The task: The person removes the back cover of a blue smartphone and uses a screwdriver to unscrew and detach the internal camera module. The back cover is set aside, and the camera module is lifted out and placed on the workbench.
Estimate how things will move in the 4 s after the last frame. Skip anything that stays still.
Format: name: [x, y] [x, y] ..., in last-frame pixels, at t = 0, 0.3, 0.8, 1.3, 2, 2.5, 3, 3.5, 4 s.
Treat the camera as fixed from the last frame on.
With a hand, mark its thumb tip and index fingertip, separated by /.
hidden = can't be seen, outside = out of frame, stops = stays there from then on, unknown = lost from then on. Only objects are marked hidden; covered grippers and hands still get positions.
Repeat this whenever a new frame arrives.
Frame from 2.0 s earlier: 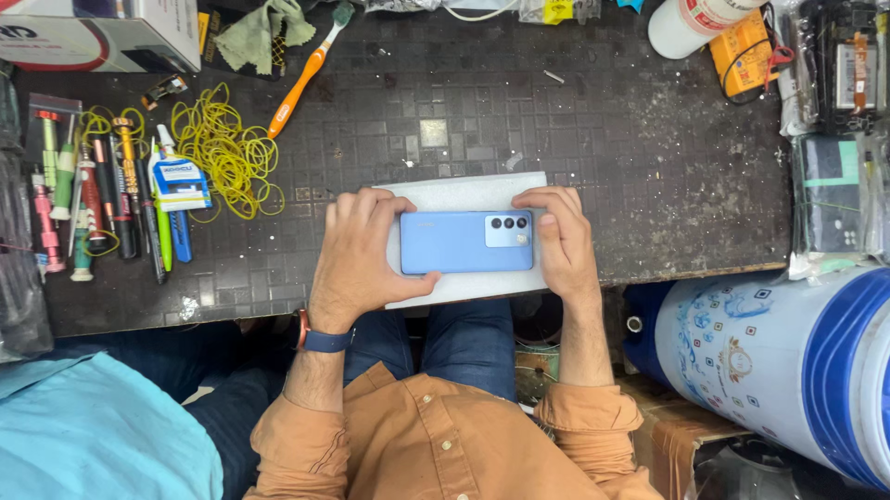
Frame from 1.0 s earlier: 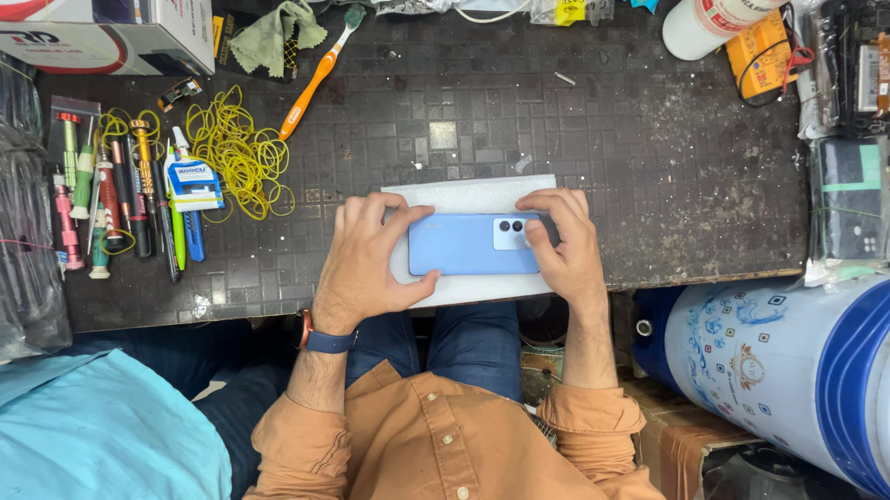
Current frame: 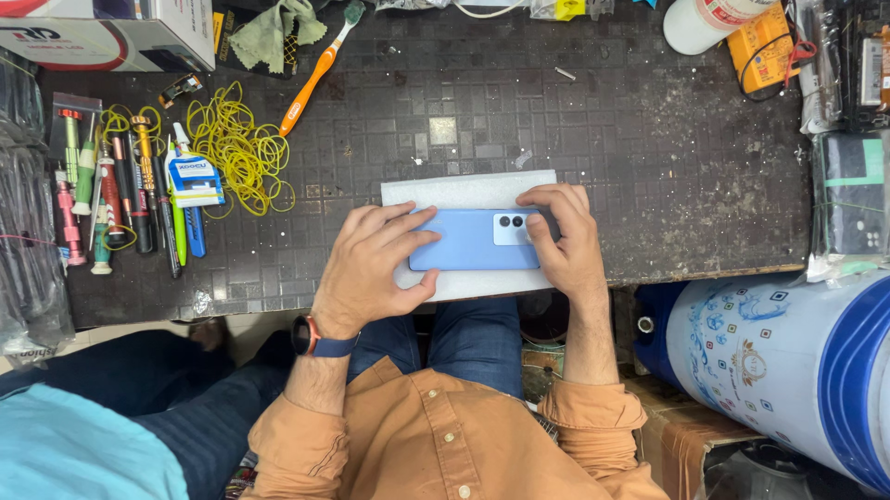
blue smartphone: [476, 239] [476, 239] [477, 239] [478, 239] [476, 238] [473, 239] [476, 222] [421, 229] [417, 234]
blue phone back cover: [476, 239] [476, 239] [477, 239] [478, 239] [476, 238] [473, 239] [476, 222] [421, 229] [417, 234]
left hand: [434, 273]/[434, 238] [430, 271]/[433, 235] [424, 266]/[443, 232] [429, 261]/[447, 229] [446, 250]/[465, 213] [449, 260]/[476, 209] [465, 260]/[391, 186] [355, 230]/[417, 179] [379, 254]/[415, 194]
right hand: [526, 213]/[522, 204] [526, 213]/[523, 203] [520, 207]/[518, 197] [520, 205]/[517, 195] [491, 277]/[501, 207] [479, 274]/[487, 206] [473, 268]/[505, 201] [467, 188]/[483, 141] [273, 77]/outside

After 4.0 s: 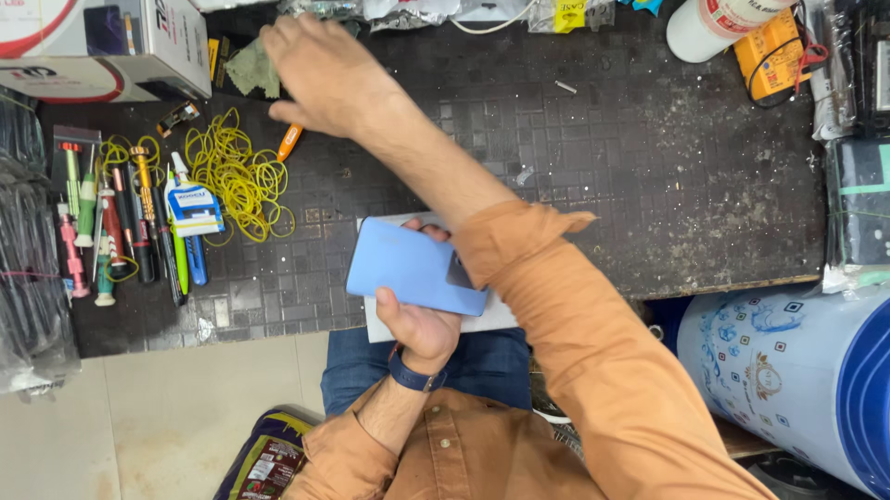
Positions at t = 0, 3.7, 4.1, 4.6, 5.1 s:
blue smartphone: [416, 267] [421, 267] [426, 267] [434, 267] [436, 265]
blue phone back cover: [416, 267] [421, 267] [426, 267] [434, 267] [436, 265]
black and yellow ESD card: hidden hidden [569, 186] [549, 252] [553, 270]
green cleaning cloth: [252, 67] [376, 108] stops
left hand: [377, 290]/[413, 224] [348, 277]/[423, 224] [355, 263]/[435, 223] [368, 274]/[455, 224] [377, 247]/[451, 207]

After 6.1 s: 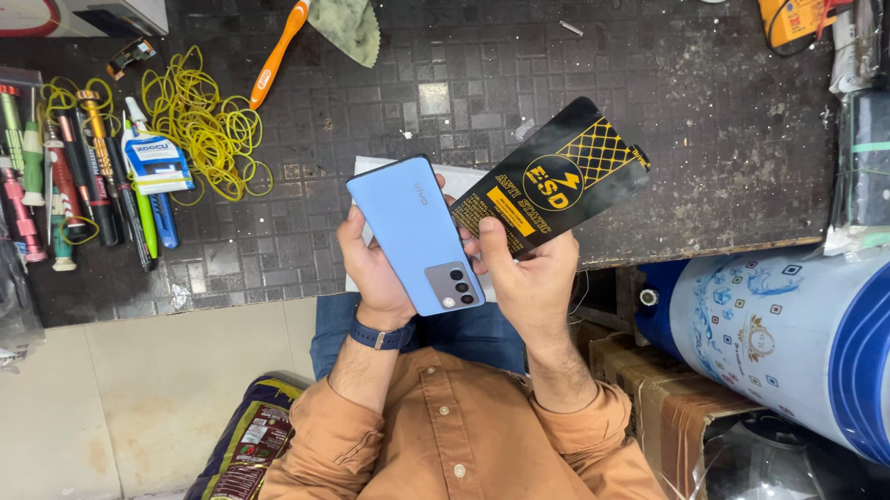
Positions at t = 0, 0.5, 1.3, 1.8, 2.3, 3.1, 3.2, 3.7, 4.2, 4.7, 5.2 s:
blue smartphone: [416, 236] [425, 236] [438, 243] [443, 243] [454, 250] [465, 255] [465, 255] [474, 260] [477, 262] [463, 202] [412, 219]
blue phone back cover: [416, 236] [425, 236] [438, 243] [443, 243] [454, 250] [465, 255] [465, 255] [474, 260] [477, 262] [463, 202] [412, 219]
black and yellow ESD card: [551, 179] [562, 178] [568, 159] [568, 158] [585, 142] [549, 116] [529, 110] [485, 125] [459, 135] [605, 131] [557, 208]
left hand: [348, 205]/[435, 181] [365, 197]/[456, 179] [387, 201]/[444, 157] [393, 198]/[451, 158] [406, 204]/[468, 170] [419, 211]/[488, 189] [424, 210]/[499, 207] [437, 217]/[490, 191] [449, 214]/[512, 211] [387, 236]/[401, 149] [311, 208]/[403, 169]
right hand: [485, 221]/[481, 221] [500, 216]/[493, 218] [489, 212]/[494, 214] [492, 204]/[491, 213] [503, 179]/[505, 191] [506, 184]/[497, 181] [507, 181]/[494, 166] [489, 194]/[486, 162] [482, 194]/[479, 160] [557, 171]/[564, 142] [499, 223]/[496, 220]

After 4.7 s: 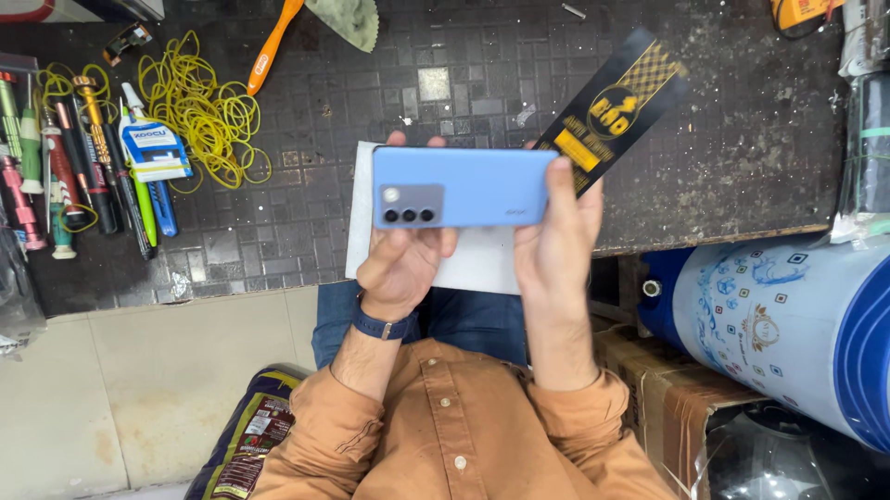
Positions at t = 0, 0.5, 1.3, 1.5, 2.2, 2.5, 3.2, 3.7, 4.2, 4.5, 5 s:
blue smartphone: [466, 187] [413, 206] [449, 226] [451, 221] [466, 247] [467, 250] [468, 251] [458, 241] [449, 238] [437, 226] [423, 215]
blue phone back cover: [466, 187] [413, 206] [449, 226] [451, 221] [466, 247] [467, 250] [468, 251] [458, 241] [449, 238] [437, 226] [423, 215]
black and yellow ESD card: [612, 114] [554, 195] [577, 181] [573, 165] [561, 126] [551, 130] [513, 98] [541, 112] [542, 172] [520, 220] [598, 226]
left hand: [387, 223]/[402, 134] [310, 195]/[404, 155] [364, 172]/[471, 169] [369, 172]/[475, 163] [410, 174]/[509, 207] [420, 179]/[508, 211] [425, 181]/[503, 224] [398, 176]/[493, 193] [381, 182]/[468, 176] [358, 174]/[440, 157] [341, 165]/[432, 158]
right hand: [562, 156]/[570, 125] [502, 209]/[499, 207] [507, 196]/[501, 186] [510, 179]/[501, 174] [506, 170]/[502, 186] [502, 174]/[497, 174] [482, 161]/[476, 154] [506, 169]/[499, 172] [496, 216]/[486, 211] [487, 256]/[481, 241] [580, 265]/[577, 248]

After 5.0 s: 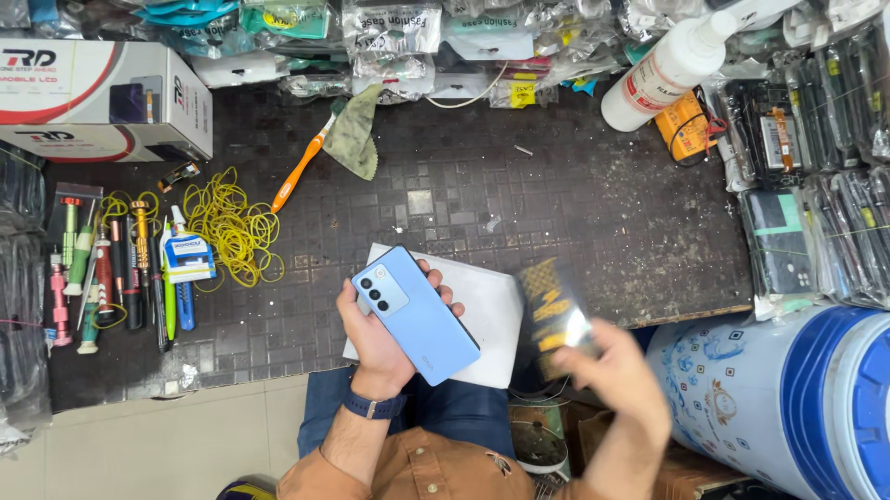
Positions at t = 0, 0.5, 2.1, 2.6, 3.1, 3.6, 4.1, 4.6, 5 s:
blue phone back cover: [416, 315] [413, 314] [422, 319] [404, 323] [406, 327] [403, 310] [407, 307] [406, 309] [382, 346]
black and yellow ESD card: [556, 317] [625, 242] stops
white foam pad: [435, 314] [435, 314] [435, 314] [435, 314] [435, 314] [436, 284] [430, 294] stops
left hand: [348, 277]/[422, 268] [346, 279]/[420, 267] [356, 295]/[434, 280] [334, 299]/[415, 282] [335, 297]/[419, 278] [327, 282]/[414, 257] [346, 279]/[420, 259] stops
right hand: [557, 354]/[553, 339] [570, 315]/[617, 279] unknown

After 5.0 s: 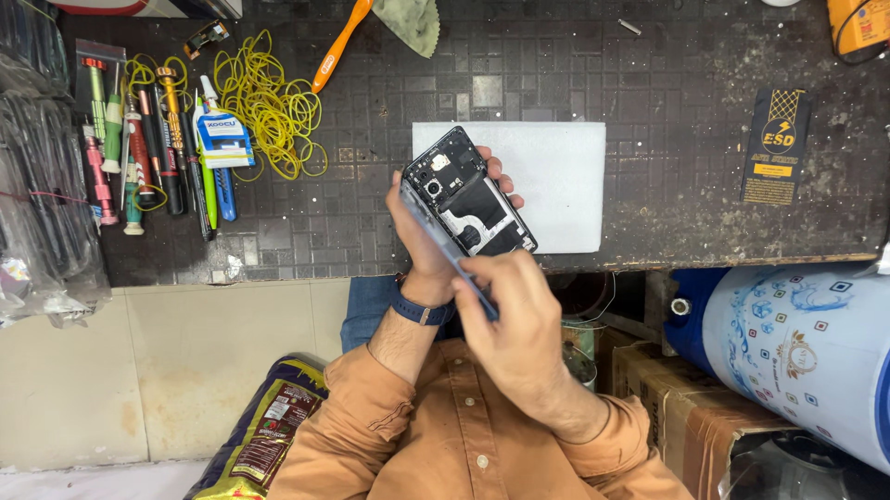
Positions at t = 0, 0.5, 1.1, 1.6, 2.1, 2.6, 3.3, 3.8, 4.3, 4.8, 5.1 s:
blue smartphone: [470, 200] [470, 204] [469, 202] [468, 206] [465, 206] [466, 205] [479, 198] [505, 205] [503, 206] [513, 203] [516, 201]
blue phone back cover: [445, 246] [431, 244] [483, 279] [691, 130] [687, 115] stops
white foam pad: [509, 186] [509, 186] [509, 186] [509, 186] [509, 186] [509, 186] [509, 186] [509, 186] [526, 195] stops
left hand: [396, 169]/[483, 151] [392, 171]/[482, 153] [390, 174]/[479, 151] [390, 173]/[481, 152] [387, 172]/[478, 150] [388, 171]/[480, 150] [408, 179]/[470, 149] [419, 218]/[395, 179] [444, 227]/[421, 181] [449, 237]/[437, 198] [445, 245]/[436, 210]
right hand: [461, 280]/[472, 264] [445, 298]/[450, 286] [502, 306]/[519, 313] [690, 170]/[695, 168] [664, 156]/[679, 147] [634, 148]/[666, 124] [491, 260]/[523, 183] [537, 252]/[531, 171] [539, 252]/[520, 172] [548, 249]/[534, 169] [553, 245]/[531, 167]

